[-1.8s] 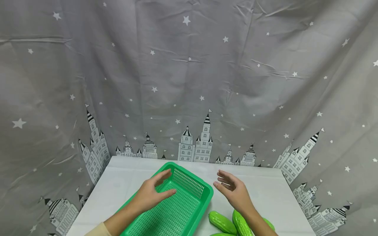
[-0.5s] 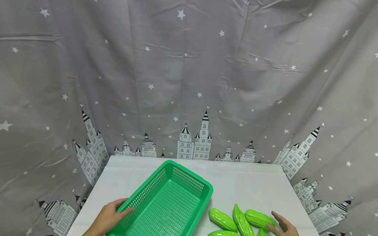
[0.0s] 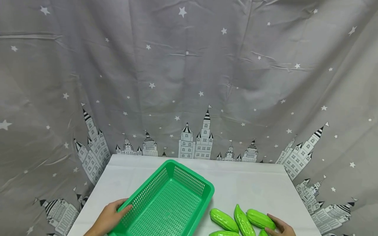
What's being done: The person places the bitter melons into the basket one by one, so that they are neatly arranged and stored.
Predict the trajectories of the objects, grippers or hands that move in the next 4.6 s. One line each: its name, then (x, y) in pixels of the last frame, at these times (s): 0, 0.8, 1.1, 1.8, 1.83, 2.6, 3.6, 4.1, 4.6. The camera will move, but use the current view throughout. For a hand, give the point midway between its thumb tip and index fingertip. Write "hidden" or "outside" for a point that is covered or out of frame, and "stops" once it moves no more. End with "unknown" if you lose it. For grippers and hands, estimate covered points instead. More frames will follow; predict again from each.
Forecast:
green bitter melon: (261, 220) (263, 216) (264, 206) (258, 185) (257, 185) (216, 165) (168, 168) (169, 178) (172, 184)
right hand: (256, 221) (259, 217) (260, 206) (256, 185) (256, 185) (217, 166) (168, 171) (168, 180) (170, 188)

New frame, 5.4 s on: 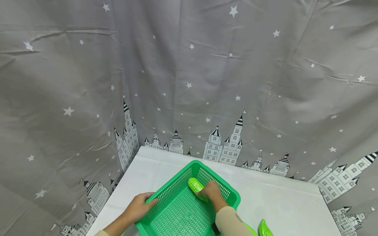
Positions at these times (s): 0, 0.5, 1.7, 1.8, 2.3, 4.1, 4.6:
right hand: (194, 192) (198, 185) (228, 160) (232, 160) (251, 179) unknown

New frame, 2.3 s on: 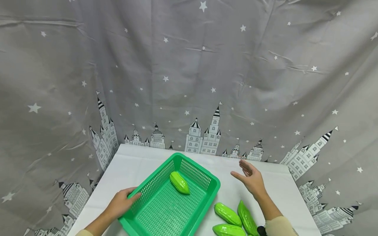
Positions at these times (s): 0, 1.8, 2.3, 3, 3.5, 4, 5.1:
green bitter melon: hidden (267, 234) (273, 220) (281, 201) (280, 171) (255, 165) (180, 178)

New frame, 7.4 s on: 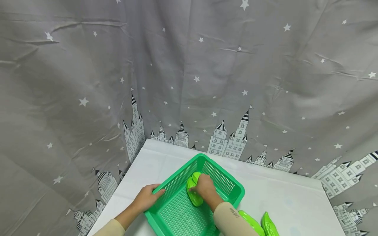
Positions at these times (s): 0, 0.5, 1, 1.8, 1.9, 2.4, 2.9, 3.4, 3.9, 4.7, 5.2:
curved green bitter melon: (270, 226) (270, 226) (270, 226) (270, 226) (270, 226) (270, 226) (272, 227) (275, 228) (272, 196) (248, 178) (218, 177)
right hand: (187, 188) (197, 152) (216, 157) (257, 185) (263, 195) (272, 223) unknown

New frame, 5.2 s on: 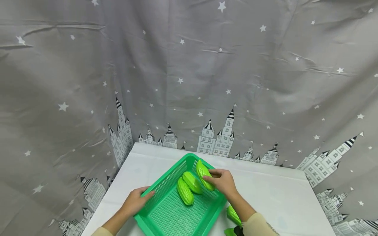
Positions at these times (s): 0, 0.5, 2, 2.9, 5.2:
curved green bitter melon: (205, 175) (179, 186) (178, 205) stops
right hand: (198, 174) (173, 185) (169, 199) (213, 159) unknown

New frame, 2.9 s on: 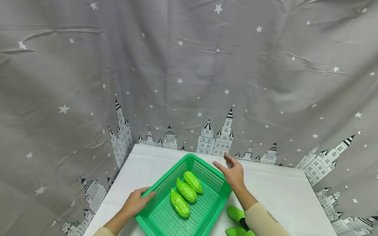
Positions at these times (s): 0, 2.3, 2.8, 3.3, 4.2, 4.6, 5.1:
green bitter melon: hidden hidden hidden outside (266, 173) (239, 161) (207, 159)

